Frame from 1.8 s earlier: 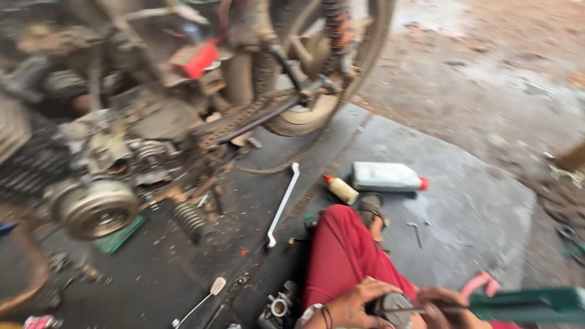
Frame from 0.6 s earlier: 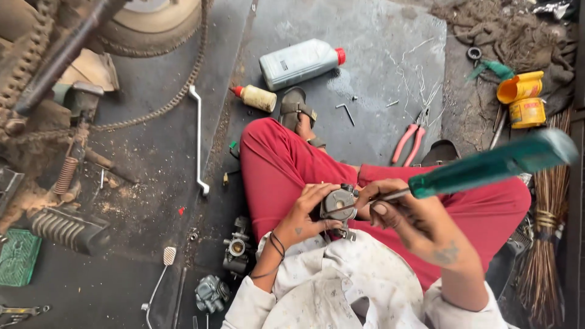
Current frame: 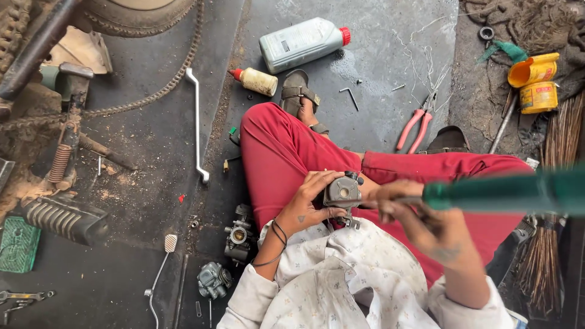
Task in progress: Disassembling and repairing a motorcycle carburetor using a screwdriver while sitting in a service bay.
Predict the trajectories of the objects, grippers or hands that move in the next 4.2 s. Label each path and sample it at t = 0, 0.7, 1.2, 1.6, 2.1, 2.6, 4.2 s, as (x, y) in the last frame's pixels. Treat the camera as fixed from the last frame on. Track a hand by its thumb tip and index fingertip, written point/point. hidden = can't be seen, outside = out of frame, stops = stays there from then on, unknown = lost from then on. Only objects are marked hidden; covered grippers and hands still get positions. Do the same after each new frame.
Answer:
long green-handled screwdriver: (437, 196) (425, 211) (457, 204) (498, 305) outside (496, 295) hidden
carburetor with round metal cap: (343, 195) (343, 197) (353, 203) (360, 214) (393, 200) (398, 168) (383, 197)
left hand: (346, 218)/(343, 175) (350, 225)/(346, 177) (359, 228)/(360, 187) (359, 237)/(371, 200) (379, 221)/(405, 191) (380, 190)/(415, 171) (388, 199)/(387, 188)
right hand: (380, 208)/(377, 201) (369, 212)/(380, 205) (425, 252)/(413, 200) (511, 316)/(453, 266) outside outside/(495, 304) unknown

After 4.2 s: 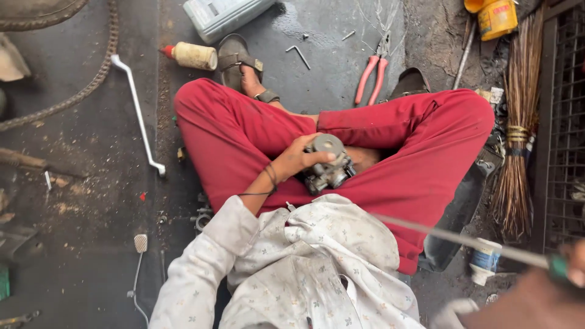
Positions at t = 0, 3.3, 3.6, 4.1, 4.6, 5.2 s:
long green-handled screwdriver: hidden (320, 78) (314, 50) (507, 162) (495, 229) (490, 225)
carburetor with round metal cap: (327, 163) (319, 131) (319, 131) (334, 149) (360, 140) (357, 135)
left hand: (334, 163)/(336, 150) (315, 111)/(321, 106) (314, 100)/(320, 94) (344, 181)/(328, 133) (345, 160)/(367, 122) (348, 155)/(365, 111)

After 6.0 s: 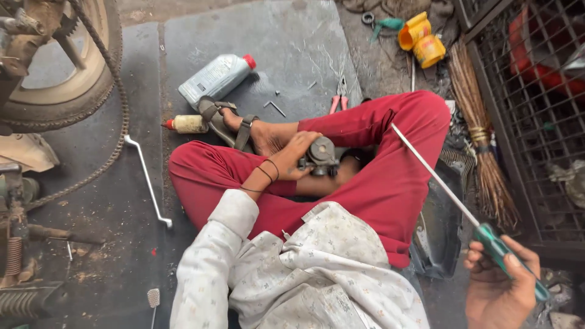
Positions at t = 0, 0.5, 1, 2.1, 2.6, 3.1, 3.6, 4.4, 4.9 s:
long green-handled screwdriver: (470, 218) (401, 208) (376, 197) (373, 190) (368, 180) (357, 183) (293, 152) (349, 159) (357, 159)
carburetor with round metal cap: (321, 155) (310, 166) (305, 182) (302, 183) (301, 182) (301, 183) (301, 181) (297, 175) (293, 169)
left hand: (311, 171)/(324, 137) (305, 180)/(306, 143) (302, 182)/(300, 165) (301, 176)/(301, 169) (301, 175)/(301, 169) (300, 174)/(301, 169) (301, 175)/(303, 169) (301, 178)/(309, 166) (310, 177)/(310, 161)
right hand: (508, 260)/(502, 248) (443, 232)/(434, 213) (413, 197)/(404, 195) (403, 184)/(402, 187) (396, 172)/(397, 179) (381, 172)/(390, 181) (324, 149)/(320, 119) (366, 173)/(373, 161) unknown

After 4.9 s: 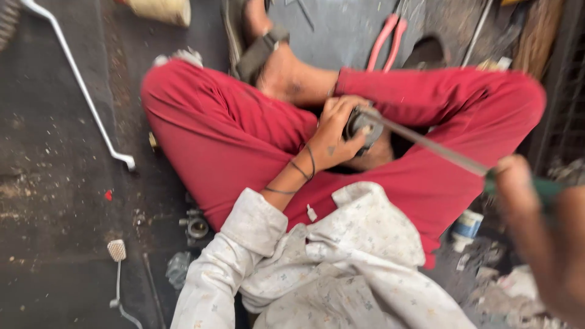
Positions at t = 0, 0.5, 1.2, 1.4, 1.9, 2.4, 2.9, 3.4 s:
long green-handled screwdriver: (470, 143) (460, 132) (489, 157) (526, 167) (488, 190) (493, 186) (500, 212) (540, 264)
carburetor with round metal cap: (363, 129) (369, 127) (381, 133) (396, 149) (380, 177) stops
left hand: (362, 129)/(368, 106) (373, 130)/(371, 102) (377, 130)/(370, 100) (381, 139)/(379, 105) (384, 165)/(400, 155) (394, 170)/(400, 163) (430, 198)/(436, 183) (530, 256)/(563, 217)

